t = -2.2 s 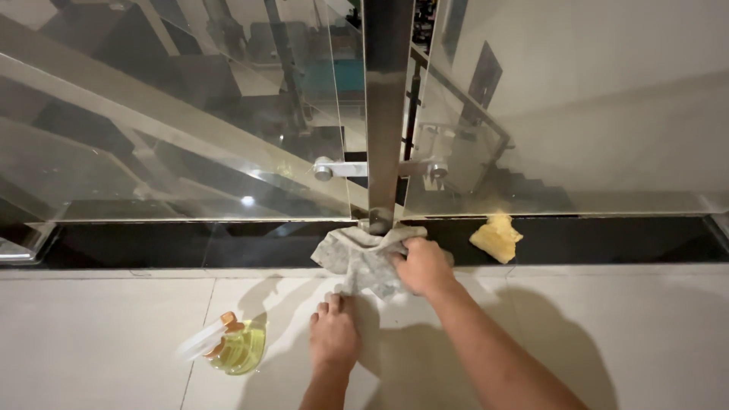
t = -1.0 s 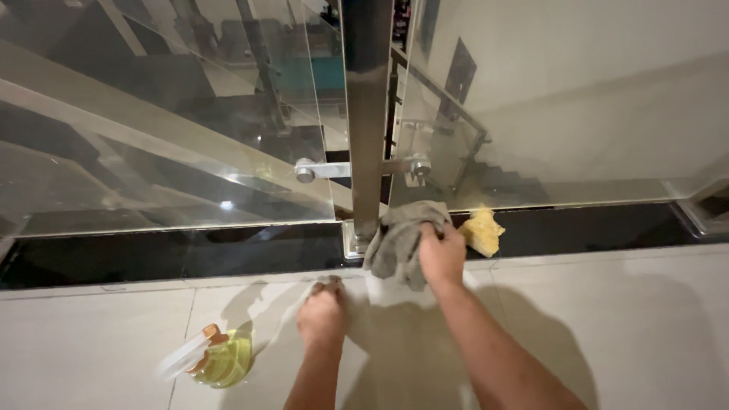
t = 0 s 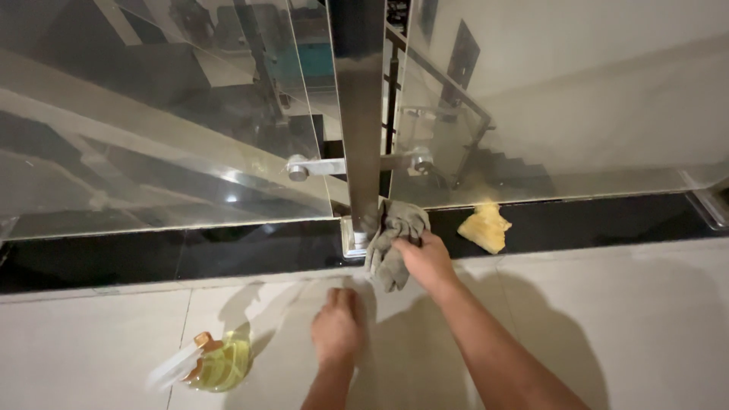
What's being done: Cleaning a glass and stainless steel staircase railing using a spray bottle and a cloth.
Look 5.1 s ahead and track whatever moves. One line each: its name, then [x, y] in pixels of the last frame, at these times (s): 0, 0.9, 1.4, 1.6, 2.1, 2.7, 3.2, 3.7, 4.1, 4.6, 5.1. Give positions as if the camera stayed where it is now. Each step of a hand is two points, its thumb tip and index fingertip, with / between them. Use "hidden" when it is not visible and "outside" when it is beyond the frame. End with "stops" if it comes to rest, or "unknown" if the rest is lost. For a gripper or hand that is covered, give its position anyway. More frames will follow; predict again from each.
grey cleaning cloth: [394, 241] [400, 245] [398, 270] [393, 283] [313, 257] outside hidden hidden hidden hidden hidden
left hand: [351, 298]/[345, 297] [393, 321]/[391, 321] [372, 309]/[365, 295] [349, 275]/[350, 277] [252, 234]/[276, 232] outside unknown
right hand: [397, 239]/[401, 238] [406, 248]/[415, 244] [410, 238]/[407, 250] [369, 257]/[391, 270] [246, 183]/[273, 185] outside unknown

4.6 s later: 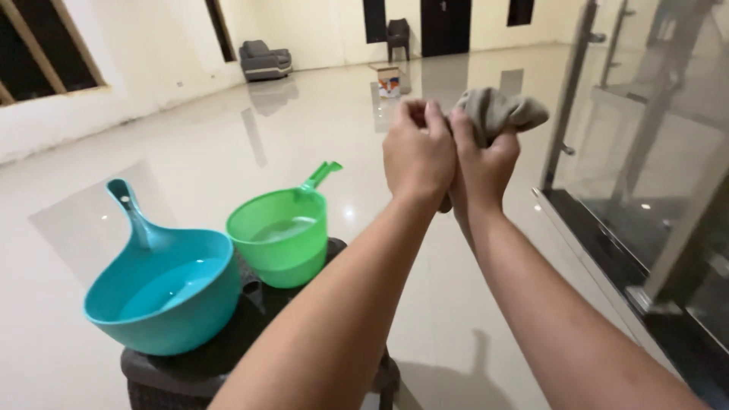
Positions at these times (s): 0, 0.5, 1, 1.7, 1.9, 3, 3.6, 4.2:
grey cleaning cloth: [494, 114] [379, 83] [273, 120] [287, 122] [314, 119] outside outside outside
left hand: [433, 101]/[428, 112] [321, 81]/[322, 93] [231, 146]/[239, 156] [241, 212]/[249, 207] [282, 173]/[281, 178] outside outside outside
right hand: [460, 111]/[471, 109] [335, 86]/[361, 75] [242, 142]/[260, 125] [254, 143]/[272, 124] [280, 138]/[303, 118] outside outside outside

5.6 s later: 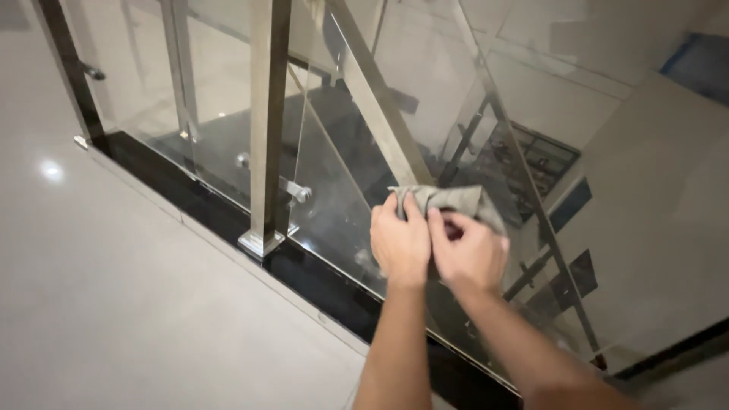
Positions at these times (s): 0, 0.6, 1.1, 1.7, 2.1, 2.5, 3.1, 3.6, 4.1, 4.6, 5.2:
grey cleaning cloth: [447, 205] [320, 264] [385, 276] [415, 271] [399, 276] [388, 234] [411, 270] [374, 265] [375, 228] [363, 285] [410, 269]
left hand: [407, 193]/[398, 195] [367, 214]/[357, 209] [372, 228]/[396, 232] [412, 255]/[407, 261] [367, 222]/[374, 231] [345, 234]/[377, 216] [382, 274]/[399, 275] [340, 238]/[378, 229] [431, 214]/[411, 205] [390, 259]/[371, 259] [481, 249]/[477, 267]
right hand: [431, 213]/[440, 219] [401, 236]/[398, 249] [401, 277]/[404, 221] [420, 225]/[416, 220] [401, 249]/[425, 235] [423, 214]/[438, 204] [423, 208]/[418, 224] [406, 248]/[412, 250] [446, 238]/[431, 265] [431, 252]/[410, 278] [488, 229]/[467, 257]

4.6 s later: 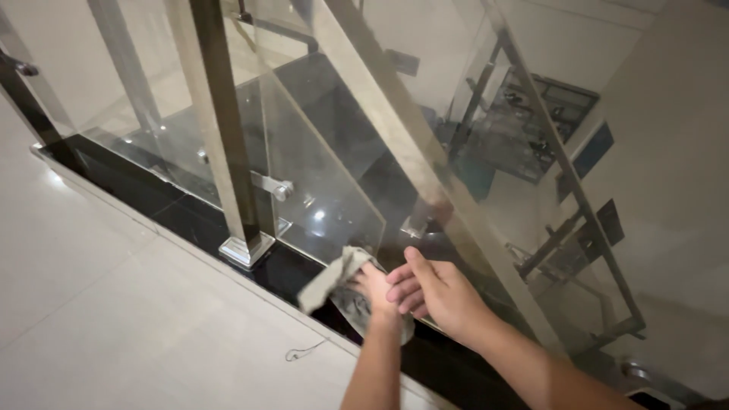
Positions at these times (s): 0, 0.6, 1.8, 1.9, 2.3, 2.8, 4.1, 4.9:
grey cleaning cloth: [346, 287] [392, 271] [670, 275] [678, 301] [538, 334] [488, 360] outside [508, 384]
left hand: [374, 254]/[354, 255] [478, 238]/[475, 259] outside outside [598, 365]/[580, 369] [521, 387]/[479, 365] [500, 348]/[509, 374] [500, 316]/[500, 335]
right hand: [415, 250]/[393, 283] [484, 219]/[458, 257] outside outside outside/[716, 263] [538, 381]/[529, 383] [521, 365]/[562, 397] [527, 366]/[530, 375]

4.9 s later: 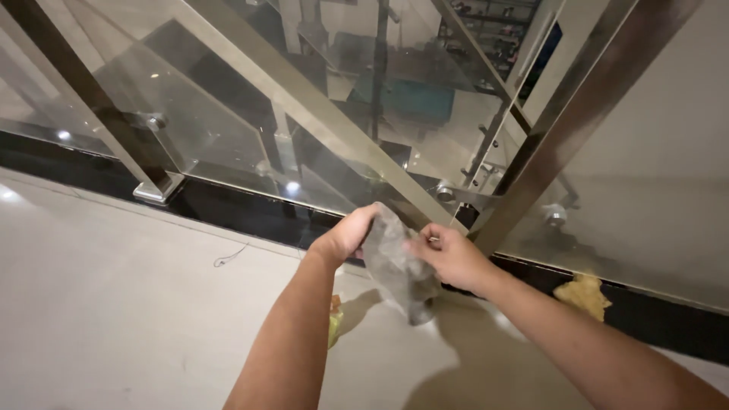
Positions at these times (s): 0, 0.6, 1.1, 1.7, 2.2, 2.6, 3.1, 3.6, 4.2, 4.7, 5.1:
grey cleaning cloth: [399, 262] [406, 266] [402, 303] [420, 273] [416, 277] [356, 254] [402, 269] [428, 286] [410, 271] [376, 242] [319, 240]
left hand: [386, 208]/[391, 225] [424, 217]/[399, 217] [425, 235]/[429, 241] [394, 256]/[384, 255] [330, 250]/[319, 258] [332, 239]/[317, 255] [348, 243]/[330, 257] [358, 244]/[332, 256] [343, 246]/[323, 239] [319, 221]/[300, 218] [280, 221]/[263, 223]
right hand: [411, 243]/[418, 251] [427, 231]/[417, 227] [392, 274]/[394, 273] [383, 287]/[394, 268] [383, 294]/[397, 263] [325, 279]/[333, 268] [364, 277]/[379, 274] [390, 308]/[419, 291] [377, 285]/[401, 286] [344, 263]/[371, 274] [292, 268]/[315, 273]

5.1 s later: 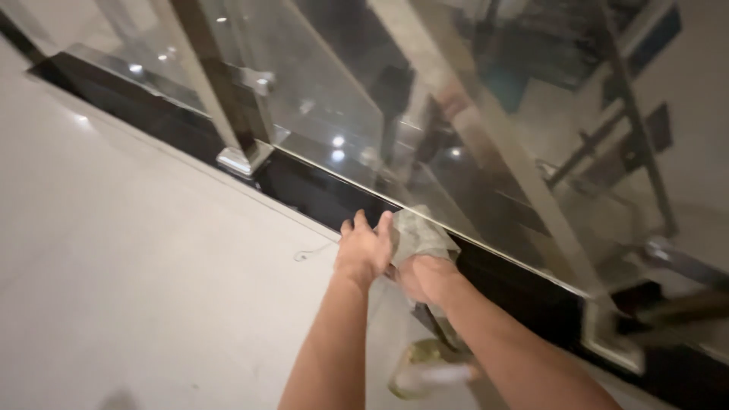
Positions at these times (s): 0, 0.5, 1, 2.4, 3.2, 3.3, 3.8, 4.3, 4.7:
grey cleaning cloth: [419, 241] [350, 224] [323, 221] [421, 268] [501, 340] [502, 336] [473, 266] [364, 232] [408, 252]
spray bottle with yellow liquid: [424, 371] [424, 371] [424, 371] [424, 371] [424, 371] [424, 371] [424, 371] [424, 371] [451, 375]
left hand: [388, 214]/[358, 210] [306, 213]/[284, 212] [270, 242]/[265, 237] [365, 223]/[349, 241] [450, 277]/[409, 264] [466, 300]/[422, 280] [509, 290]/[482, 258] [372, 210]/[355, 213] [423, 240]/[415, 235]
right hand: [386, 269]/[406, 277] [337, 259]/[339, 244] [293, 248]/[323, 256] [381, 273]/[417, 282] [531, 318]/[530, 321] [524, 311]/[525, 317] [461, 189]/[454, 208] [418, 399]/[388, 336] [453, 373]/[447, 348]

